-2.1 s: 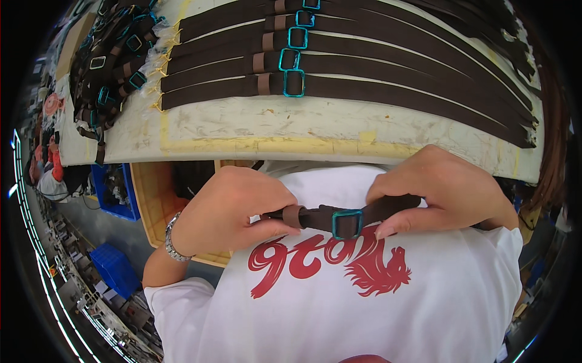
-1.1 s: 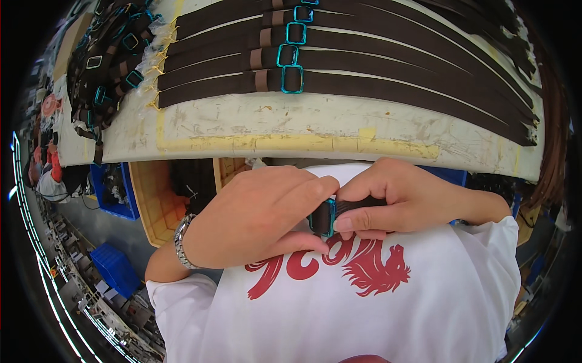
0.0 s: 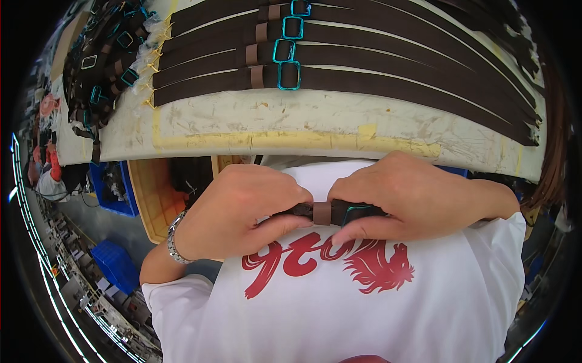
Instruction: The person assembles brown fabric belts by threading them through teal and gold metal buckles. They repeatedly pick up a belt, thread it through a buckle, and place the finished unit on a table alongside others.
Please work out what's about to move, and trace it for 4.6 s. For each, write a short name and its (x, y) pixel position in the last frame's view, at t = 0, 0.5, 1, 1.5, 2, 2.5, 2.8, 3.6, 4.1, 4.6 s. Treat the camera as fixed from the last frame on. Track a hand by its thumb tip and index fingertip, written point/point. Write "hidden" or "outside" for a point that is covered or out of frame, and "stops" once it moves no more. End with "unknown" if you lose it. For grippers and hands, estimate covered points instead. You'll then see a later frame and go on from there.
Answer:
brown belt with teal buckle: (355, 213) (384, 198) (306, 119) (314, 103) (309, 104) stops
long brown fabric strap: hidden hidden hidden (429, 11) (451, 18) (418, 19) (435, 125) (429, 122) (425, 90) (434, 92)
short brown strap with gold buckle: (89, 63) (89, 63) (89, 63) (89, 63) (89, 63) (89, 63) (89, 63) hidden (277, 49) (298, 62)
left hand: (300, 235)/(298, 208) (258, 205)/(254, 204) (159, 111)/(150, 122) (156, 103)/(151, 105) (193, 95)/(186, 82) (247, 80)/(228, 42) (310, 79)/(317, 91) unknown
right hand: (347, 237)/(351, 215) (370, 201)/(376, 213) (524, 167)/(524, 182) (528, 132)/(526, 137) outside outside (340, 120)/(337, 140) (331, 81)/(326, 109) (318, 58)/(315, 58) (323, 69)/(321, 67)

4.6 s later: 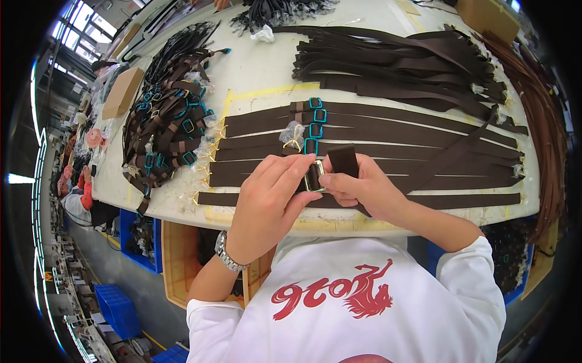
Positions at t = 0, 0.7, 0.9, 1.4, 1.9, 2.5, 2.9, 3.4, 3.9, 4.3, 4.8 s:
long brown fabric strap: (418, 177) (414, 177) (412, 180) (398, 205) (392, 218) (391, 220) (389, 221) (384, 218) (384, 219) (388, 217) (389, 198)
short brown strap with gold buckle: (311, 177) (298, 186) (305, 199) (302, 206) (306, 229) (302, 225) (302, 224) (317, 240) (319, 225) (319, 225) (316, 222)
left hand: (314, 197)/(313, 157) (312, 215)/(310, 174) (320, 226)/(317, 185) (318, 258)/(325, 220) (324, 280)/(330, 247) (325, 271)/(329, 239) (323, 270)/(327, 239) (326, 275)/(331, 236) (330, 267)/(316, 252) (327, 264)/(314, 259) (306, 241)/(301, 240)
right hand: (324, 180)/(324, 178) (338, 186)/(326, 201) (336, 201)/(333, 228) (332, 239)/(338, 265) (337, 260)/(338, 278) (334, 254)/(334, 269) (332, 256)/(335, 271) (334, 258)/(322, 232) (336, 258)/(330, 239) (337, 251)/(326, 238) (331, 258)/(322, 232)

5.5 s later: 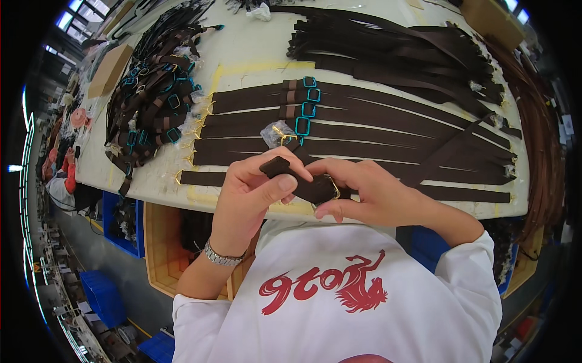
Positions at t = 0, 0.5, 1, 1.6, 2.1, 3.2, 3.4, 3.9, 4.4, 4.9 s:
long brown fabric strap: (423, 170) (437, 143) (405, 173) (390, 210) (382, 218) (381, 215) (382, 214) (381, 213) (384, 211) (386, 210)
short brown strap with gold buckle: (318, 181) (353, 142) (327, 207) (327, 230) (324, 248) (327, 234) (324, 234) (332, 246) (334, 239) (334, 233)
left hand: (287, 176)/(299, 174) (280, 182)/(279, 181) (286, 210)/(284, 210) (294, 228)/(296, 235) (300, 260)/(292, 264) (297, 235)/(301, 244) (297, 241)/(300, 247) (308, 249)/(318, 248) (311, 241)/(321, 240) (314, 250)/(317, 244)
right hand: (319, 211)/(309, 178) (350, 157)/(345, 133) (318, 217)/(306, 217) (319, 236)/(309, 235) (320, 255)/(314, 254) (322, 242)/(309, 219) (318, 255)/(306, 222) (326, 271)/(310, 236) (326, 261)/(313, 227) (326, 257)/(312, 222)

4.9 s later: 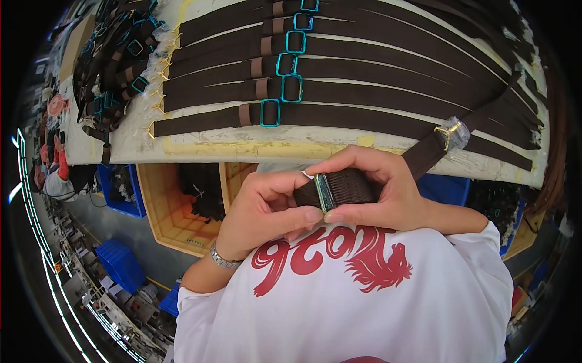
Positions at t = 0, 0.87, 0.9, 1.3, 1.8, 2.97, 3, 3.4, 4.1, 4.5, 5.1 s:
long brown fabric strap: (415, 163) (412, 167) (411, 166) (411, 168) (416, 185) (398, 164) (398, 165) (428, 148) (494, 105) (496, 109) (488, 121)
short brown strap with gold buckle: (343, 189) (343, 197) (342, 196) (339, 198) (342, 212) (333, 211) (333, 211) (326, 183) (333, 125) (345, 127) (361, 108)
left hand: (317, 213)/(321, 203) (310, 199)/(314, 202) (312, 201)/(317, 203) (309, 199)/(317, 208) (310, 225)/(321, 212) (308, 221)/(322, 203) (308, 221)/(320, 202) (283, 163)/(282, 156) (244, 89)/(260, 79) (230, 93)/(251, 78) (312, 144)/(330, 131)
right hand: (332, 222)/(314, 174) (332, 226)/(316, 183) (332, 227)/(316, 183) (328, 226)/(312, 187) (325, 241)/(310, 205) (320, 245)/(314, 212) (319, 244)/(314, 211) (332, 209)/(315, 171) (372, 117)/(379, 98) (394, 130)/(380, 103) (402, 67)/(395, 56)

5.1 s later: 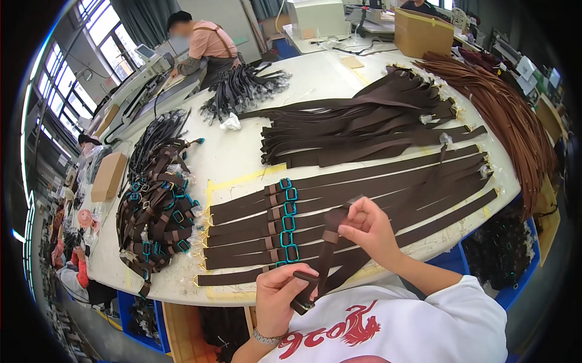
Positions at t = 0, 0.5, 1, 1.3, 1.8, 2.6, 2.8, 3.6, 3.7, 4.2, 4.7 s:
long brown fabric strap: (396, 222) (383, 234) (374, 242) (376, 240) (377, 242) (373, 247) (373, 247) (378, 248) (374, 253) (379, 250) (370, 259)
short brown strap with gold buckle: (326, 254) (330, 261) (322, 266) (330, 269) (325, 256) (321, 248) (320, 249) (302, 276) (304, 276) (311, 300) (312, 317)
left hand: (304, 277)/(312, 270) (310, 263)/(312, 261) (317, 262)/(315, 266) (323, 280)/(322, 277) (323, 272)/(324, 269) (311, 261)/(308, 260) (304, 271)/(303, 260) (275, 276)/(285, 288) (278, 278)/(288, 289) (286, 299)/(281, 297) (306, 333)/(310, 316)
right hand: (344, 222)/(341, 216) (326, 234)/(307, 236) (321, 251)/(310, 259) (319, 266)/(317, 266) (318, 237)/(307, 254) (313, 248)/(299, 258) (314, 251)/(296, 258) (323, 280)/(324, 265) (320, 284)/(322, 274) (334, 298)/(338, 293) (340, 316)/(340, 308)

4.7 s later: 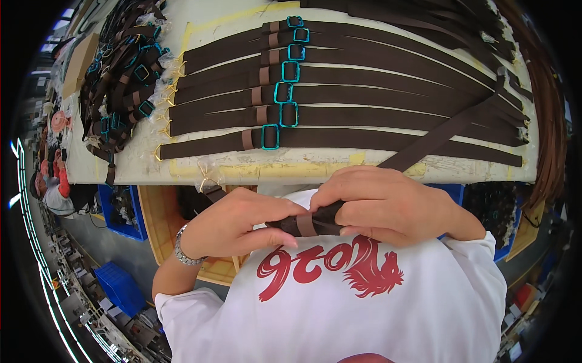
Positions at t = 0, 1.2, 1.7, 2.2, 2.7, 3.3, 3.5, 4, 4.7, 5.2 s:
long brown fabric strap: (406, 158) (419, 161) (423, 172) (430, 173) (451, 156) (469, 150) (401, 93) (414, 49) stops
short brown strap with gold buckle: (305, 223) (313, 225) (310, 226) (320, 238) (307, 226) (309, 199) (235, 102) (253, 42) (248, 41) (248, 41)
left hand: (292, 245)/(301, 217) (308, 250)/(300, 226) (305, 264)/(312, 202) (313, 253)/(307, 217) (302, 250)/(294, 224) (247, 198)/(241, 199) (163, 111)/(155, 122) (206, 41)/(191, 53) (214, 40)/(209, 37) (156, 73)/(151, 74)
right hand: (344, 230)/(349, 219) (332, 234)/(327, 209) (307, 238)/(335, 247) (336, 232)/(357, 255) (361, 232)/(360, 212) (378, 205)/(387, 202) (464, 106)/(479, 120) (515, 73)/(521, 85) (390, 24)/(390, 11) (400, 10)/(399, 4)

